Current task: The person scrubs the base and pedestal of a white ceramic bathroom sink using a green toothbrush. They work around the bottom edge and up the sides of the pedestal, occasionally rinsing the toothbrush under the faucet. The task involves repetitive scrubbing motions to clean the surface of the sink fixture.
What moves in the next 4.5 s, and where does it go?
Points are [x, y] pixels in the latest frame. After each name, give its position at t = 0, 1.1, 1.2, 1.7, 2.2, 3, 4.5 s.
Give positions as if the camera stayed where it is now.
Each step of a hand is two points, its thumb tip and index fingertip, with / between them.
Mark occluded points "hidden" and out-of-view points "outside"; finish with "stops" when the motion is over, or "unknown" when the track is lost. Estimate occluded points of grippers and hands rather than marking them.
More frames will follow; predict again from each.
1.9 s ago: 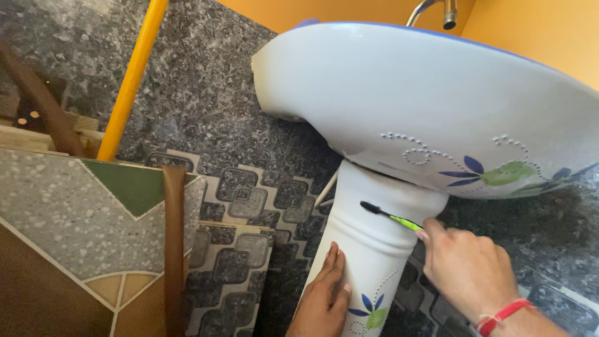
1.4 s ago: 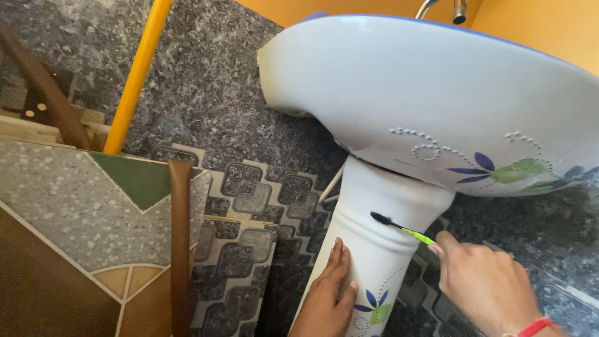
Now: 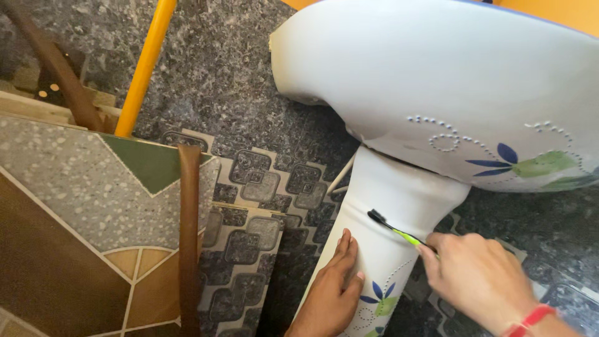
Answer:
green and black toothbrush: [401, 233] [389, 228] [411, 240] [391, 226] [418, 222] [431, 196] [438, 204]
right hand: [421, 248]/[435, 256] [409, 244]/[421, 251] [436, 258]/[441, 261] [420, 242]/[425, 247] [448, 241]/[455, 240] [470, 220]/[468, 208] [469, 227]/[471, 224]

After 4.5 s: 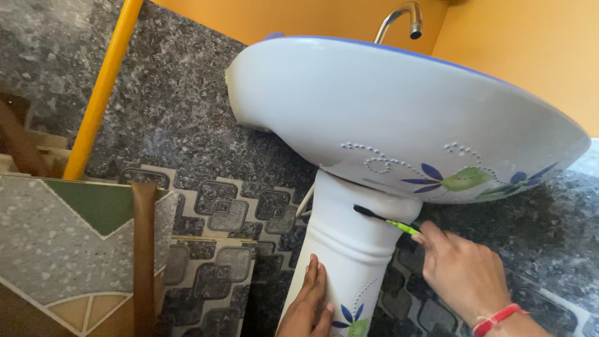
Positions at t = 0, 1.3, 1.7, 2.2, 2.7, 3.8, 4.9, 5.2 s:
green and black toothbrush: [392, 222] [380, 254] [397, 211] [401, 208] [410, 213] [384, 267] [405, 264] [383, 260]
left hand: [329, 306]/[318, 266] [326, 301]/[318, 265] [343, 290]/[329, 246] [340, 297]/[328, 251] [343, 296]/[333, 251] [342, 300]/[334, 255] stops
right hand: [422, 242]/[424, 239] [413, 268]/[408, 259] [432, 239]/[415, 221] [437, 239]/[424, 229] [442, 240]/[431, 229] [416, 288]/[401, 267] [436, 278]/[421, 263] [417, 276]/[403, 261]

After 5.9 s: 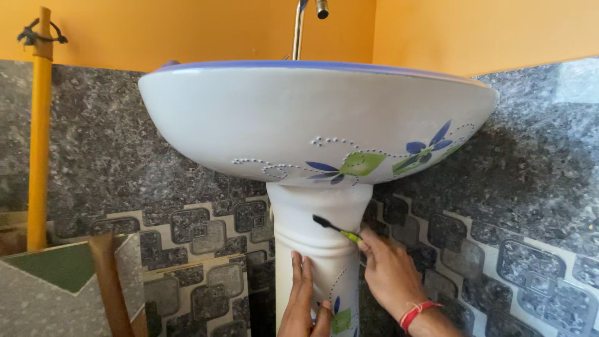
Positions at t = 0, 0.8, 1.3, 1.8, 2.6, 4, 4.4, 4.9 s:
green and black toothbrush: [343, 232] [356, 215] [330, 221] [371, 217] [364, 211] [371, 216] [361, 241] [367, 208]
left hand: [325, 299]/[304, 258] [318, 297]/[302, 253] [319, 298]/[306, 248] [314, 298]/[303, 250] [315, 297]/[306, 250] [315, 298]/[302, 251] [327, 294]/[309, 244] [327, 295]/[311, 246]
right hand: [370, 248]/[364, 237] [372, 233]/[371, 227] [353, 244]/[349, 238] [379, 235]/[378, 238] [381, 227]/[381, 224] [395, 227]/[389, 216] [391, 251]/[379, 241] [394, 216]/[387, 207]

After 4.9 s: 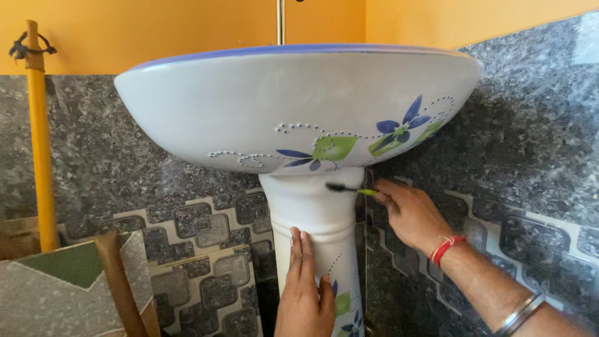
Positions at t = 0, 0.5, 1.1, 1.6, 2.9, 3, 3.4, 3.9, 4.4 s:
green and black toothbrush: [359, 191] [357, 243] [368, 179] [366, 236] [370, 186] [377, 175] [364, 231] [373, 180] [362, 221]
left hand: [321, 279]/[302, 232] [312, 281]/[299, 237] [312, 278]/[300, 235] [312, 279]/[298, 233] [335, 266]/[316, 218] [338, 264]/[319, 216] [338, 269]/[321, 219] [338, 267]/[322, 216] [340, 270]/[324, 221]
right hand: [387, 197]/[380, 189] [382, 250]/[372, 241] [390, 188]/[385, 183] [389, 242]/[379, 230] [391, 181]/[384, 176] [394, 177]/[385, 173] [378, 231]/[373, 228] [382, 185]/[377, 188] [367, 229]/[365, 235]

